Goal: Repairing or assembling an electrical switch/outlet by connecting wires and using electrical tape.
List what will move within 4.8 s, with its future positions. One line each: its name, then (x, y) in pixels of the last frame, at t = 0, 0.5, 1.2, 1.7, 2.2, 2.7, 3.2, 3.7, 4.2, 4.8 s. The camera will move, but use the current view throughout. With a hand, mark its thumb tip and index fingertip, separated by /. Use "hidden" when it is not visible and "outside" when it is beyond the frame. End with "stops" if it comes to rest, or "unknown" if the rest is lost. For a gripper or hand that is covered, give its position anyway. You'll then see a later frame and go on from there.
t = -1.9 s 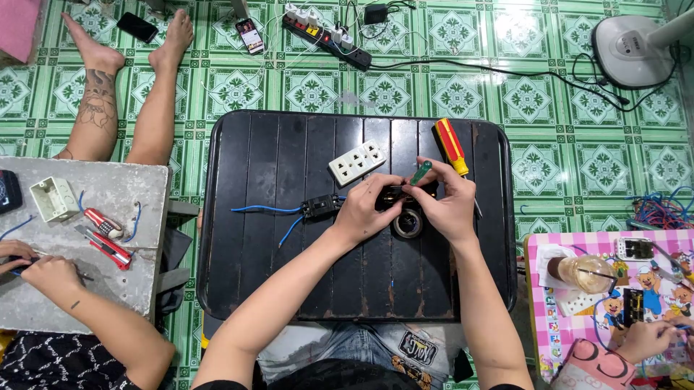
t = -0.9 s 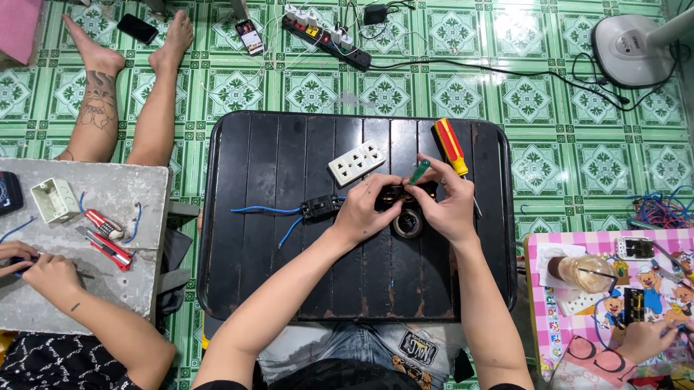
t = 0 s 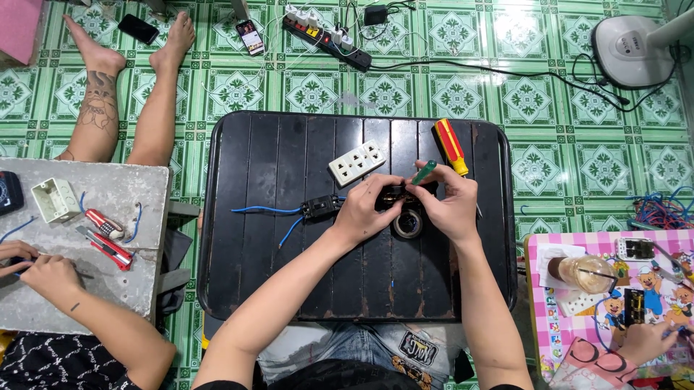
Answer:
green-handled screwdriver: (423, 173) (424, 173) (421, 164) (418, 167) (414, 171) (419, 174) (419, 167) (416, 170) (449, 148) (436, 175)
black outlet base with brass contacts: (395, 193) (398, 195) (398, 194) (398, 194) (399, 193) (397, 194) (399, 193) (397, 194) (409, 192) (408, 191)
right hand: (408, 185)/(415, 164) (413, 184)/(422, 148) (412, 182)/(423, 159) (410, 182)/(420, 162) (409, 186)/(421, 160) (404, 186)/(411, 169) (411, 182)/(416, 154) (408, 184)/(418, 153) (440, 168)/(476, 131) (449, 196)/(434, 169)

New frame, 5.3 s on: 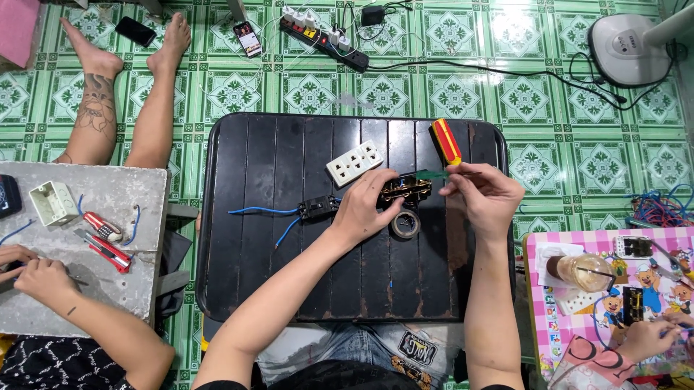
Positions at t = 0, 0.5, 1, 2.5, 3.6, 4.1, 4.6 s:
green-handled screwdriver: (429, 174) (456, 192) hidden hidden hidden hidden hidden
black outlet base with brass contacts: (406, 190) (393, 184) (355, 158) (369, 160) (378, 162) (383, 166) (386, 168)
black switch with blue wires: (317, 208) (311, 210) stops
left hand: (401, 196)/(398, 173) (392, 195)/(390, 169) (372, 172)/(362, 137) (373, 166)/(368, 149) (387, 179)/(374, 154) (390, 185)/(379, 159) (389, 185)/(381, 160)
right hand: (452, 175)/(461, 164) (472, 167)/(476, 156) (402, 190)/(393, 176) (386, 199)/(380, 188) (386, 189)/(387, 187) (385, 189)/(390, 193) (387, 195)/(396, 200)

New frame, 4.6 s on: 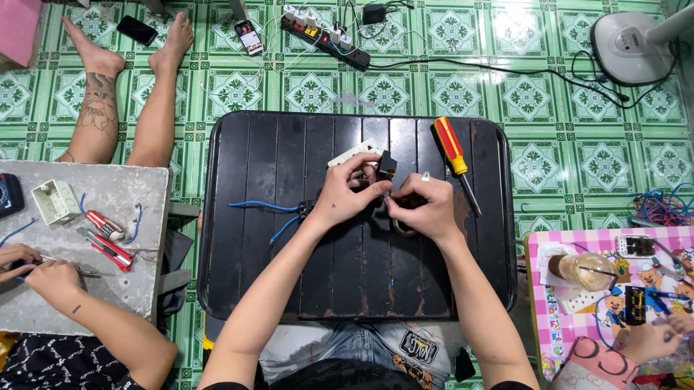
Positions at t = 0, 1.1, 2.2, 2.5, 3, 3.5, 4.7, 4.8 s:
left hand: (389, 184)/(380, 160) (391, 186)/(379, 159) (385, 177)/(381, 157) (381, 174)/(381, 156) (382, 176)/(379, 175) stops
right hand: (387, 195)/(396, 200) (382, 195)/(386, 196) (383, 192)/(385, 189) (385, 190)/(387, 188) (389, 186)/(391, 184) stops

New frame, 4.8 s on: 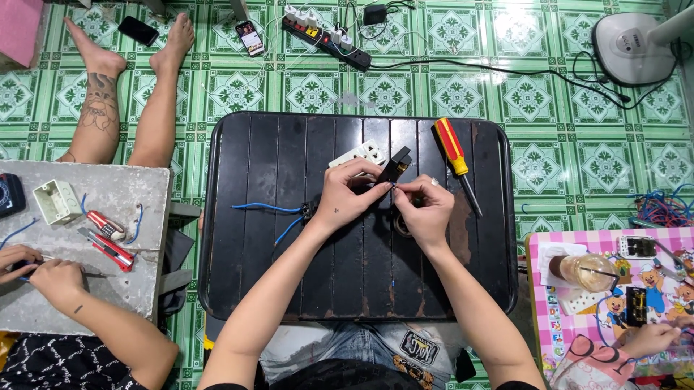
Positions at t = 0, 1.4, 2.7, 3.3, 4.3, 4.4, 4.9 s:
black outlet base with brass contacts: (395, 167) (390, 162) (395, 165) (401, 168) (383, 168) (380, 168) (387, 174)
left hand: (389, 185)/(384, 179) (385, 180)/(381, 172) (383, 176)/(385, 170) (384, 177)/(390, 172) (367, 162)/(375, 164) (363, 163)/(373, 166) (372, 169)/(376, 172)
right hand: (395, 190)/(397, 186) (415, 227)/(410, 222) (394, 185)/(393, 186) (393, 184)/(395, 184) (401, 189)/(401, 167) (397, 188)/(396, 174) (404, 190)/(410, 165)

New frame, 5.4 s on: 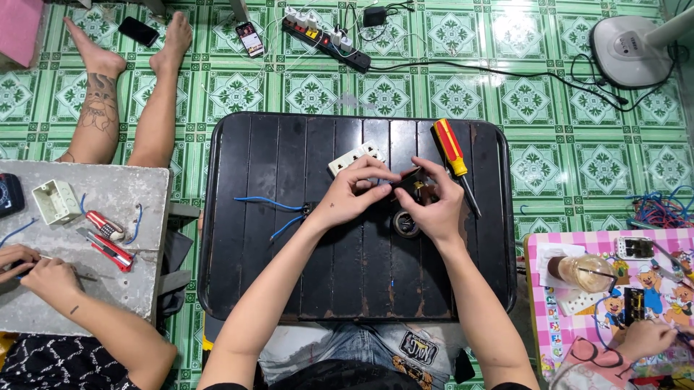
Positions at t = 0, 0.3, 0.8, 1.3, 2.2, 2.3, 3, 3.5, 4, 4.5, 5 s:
black outlet base with brass contacts: (412, 186) (404, 186) (417, 184) (428, 180) (428, 182) (430, 181) (433, 177) (431, 179) (429, 182) (432, 179) (423, 180)
left hand: (388, 188)/(396, 176) (373, 196)/(390, 159) (386, 204)/(391, 169) (384, 198)/(395, 176) (390, 193)/(397, 186) (390, 192)/(395, 187) (384, 181)/(392, 182) (389, 185)/(395, 193) (382, 189)/(396, 202) (394, 195)/(390, 190) (385, 184)/(377, 189)
right hand: (395, 190)/(415, 158) (407, 176)/(426, 171) (437, 158)/(443, 173) (456, 152)/(456, 170) (455, 158)/(458, 170) (439, 167)/(455, 169) (444, 161)/(456, 168) (438, 164)/(447, 164) (442, 161)/(446, 165) (446, 160)/(450, 166) (446, 164)/(448, 175)

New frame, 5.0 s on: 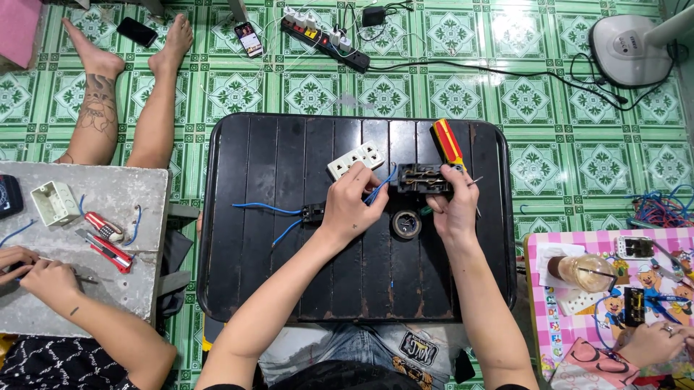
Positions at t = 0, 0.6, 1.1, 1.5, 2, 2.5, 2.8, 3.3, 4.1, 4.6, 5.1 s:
green-handled screwdriver: (426, 210) hidden hidden hidden hidden hidden hidden hidden hidden hidden (437, 226)
black outlet base with brass contacts: (423, 180) (423, 176) (415, 176) (410, 175) (412, 182) (421, 170) stops
red and yellow screwdriver: (447, 144) (447, 144) (447, 144) (438, 139) (435, 152) (449, 147) stops
left hand: (385, 184)/(377, 189) (387, 183)/(383, 175) (381, 180)/(380, 173) (374, 178)/(375, 172) (378, 180)/(378, 172) (375, 176)/(383, 169) (375, 176)/(384, 166) (384, 176)/(388, 170) (385, 178)/(385, 175) (384, 175)/(384, 169) (382, 170)/(382, 165)
right hand: (445, 164)/(448, 175) (433, 162)/(452, 157) (418, 172)/(437, 157) (412, 171)/(433, 158) (415, 178)/(436, 166) (408, 182)/(401, 172) (400, 185)/(401, 176) (398, 181)/(398, 173) (398, 180)/(395, 169) (399, 182)/(399, 167) (438, 198)/(428, 188)

